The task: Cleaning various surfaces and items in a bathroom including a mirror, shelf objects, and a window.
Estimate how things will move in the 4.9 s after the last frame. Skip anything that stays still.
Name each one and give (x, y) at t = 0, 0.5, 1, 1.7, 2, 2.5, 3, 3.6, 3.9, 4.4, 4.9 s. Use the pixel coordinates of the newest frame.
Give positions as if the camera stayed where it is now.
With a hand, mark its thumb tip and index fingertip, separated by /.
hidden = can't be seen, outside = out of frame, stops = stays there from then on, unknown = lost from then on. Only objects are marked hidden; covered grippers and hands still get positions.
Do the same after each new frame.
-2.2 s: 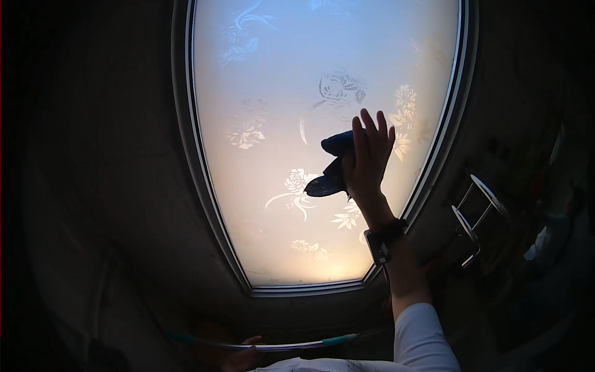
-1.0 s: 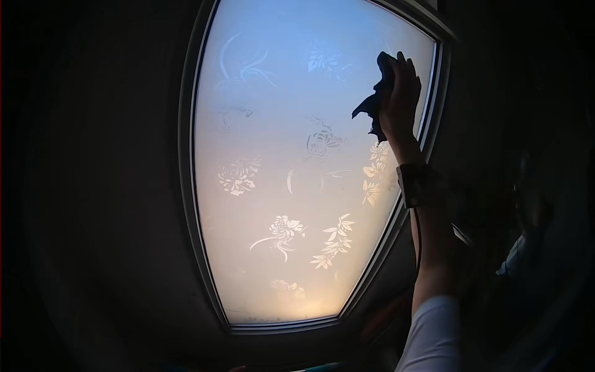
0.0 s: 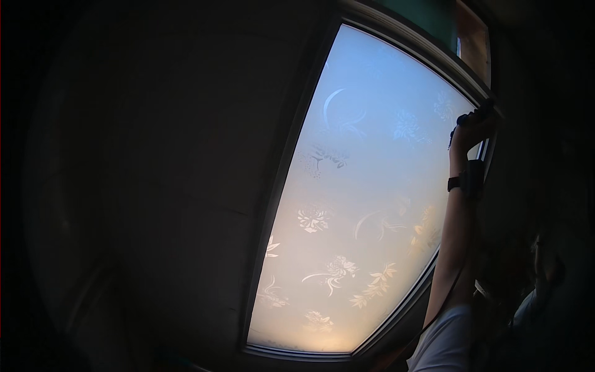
blue cleaning cloth: (472, 119) (333, 83) (265, 305) (314, 354) (254, 352) (341, 362) (270, 360) (328, 370) outside outside outside
right hand: (474, 110)/(480, 98) (347, 43)/(348, 22) (266, 319)/(252, 307) (313, 362)/(309, 353) (255, 358)/(247, 347) (342, 368)/(335, 357) (272, 364)/(270, 352) (341, 370)/(336, 360) outside outside outside

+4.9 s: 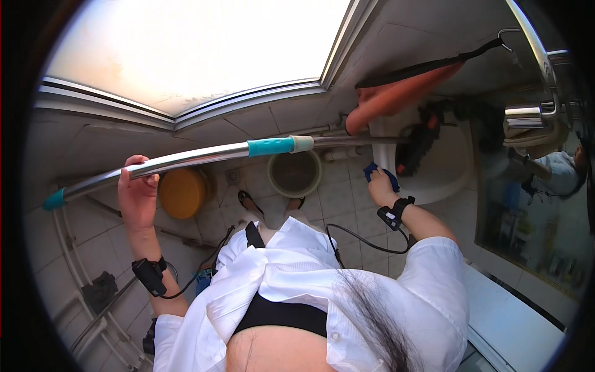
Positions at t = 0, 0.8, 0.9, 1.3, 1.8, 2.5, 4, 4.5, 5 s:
blue cleaning cloth: (379, 176) (372, 150) (368, 153) (400, 220) (405, 198) (409, 192) (412, 196) (571, 199) (529, 183)
mop with metal and teal handle: (273, 146) (270, 145) (266, 146) (265, 148) (261, 150) (259, 157) (252, 163) stops
left hand: (122, 170)/(139, 157) (128, 167)/(143, 154) (127, 169)/(142, 157) (128, 168)/(143, 156) (142, 166)/(155, 155) (182, 173)/(192, 164) (341, 198)/(342, 194) (345, 200)/(347, 195) (332, 200)/(334, 195)
right hand: (373, 183)/(374, 179) (366, 152)/(366, 149) (367, 162)/(368, 159) (407, 220)/(407, 215) (404, 194)/(416, 207) (400, 190)/(418, 194) (418, 196)/(416, 197) (559, 195)/(570, 189) (522, 194)/(523, 184)

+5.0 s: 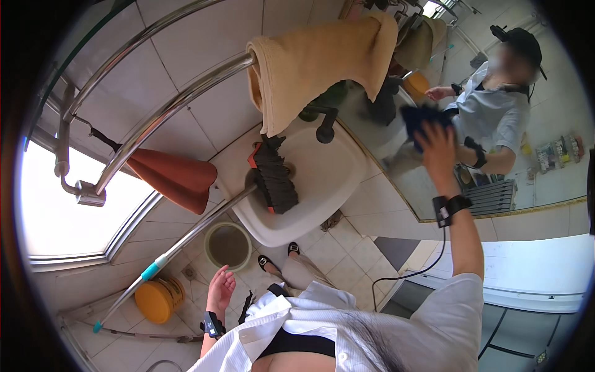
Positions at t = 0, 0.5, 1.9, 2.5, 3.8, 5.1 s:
blue cleaning cloth: (428, 126) (384, 162) (367, 142) (336, 113) (522, 27) hidden
left hand: (222, 272)/(226, 265) (240, 256)/(243, 248) (250, 268)/(250, 260) (253, 274)/(252, 267) (242, 244)/(246, 237) (253, 223)/(257, 216)
right hand: (426, 146)/(421, 133) (384, 175)/(378, 168) (375, 157)/(370, 149) (340, 129)/(334, 118) unknown

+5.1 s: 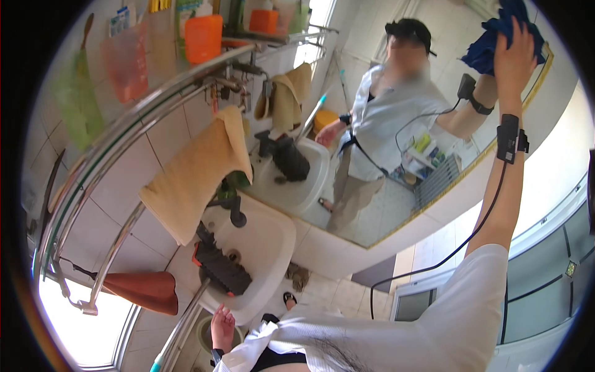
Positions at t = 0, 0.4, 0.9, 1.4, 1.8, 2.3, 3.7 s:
blue cleaning cloth: (504, 42) (444, 148) (413, 145) (335, 163) (354, 172) (347, 223) (295, 204)
left hand: (220, 311)/(222, 304) (216, 318)/(219, 312) (224, 318)/(225, 311) (227, 325)/(228, 317) (226, 328)/(227, 321) (231, 322)/(233, 315) (231, 335)/(231, 328)
right hand: (498, 29)/(510, 15) (434, 155)/(450, 134) (410, 156)/(404, 133) (341, 190)/(327, 174) (359, 187)/(351, 175) (357, 239)/(347, 227) (299, 214)/(295, 213)

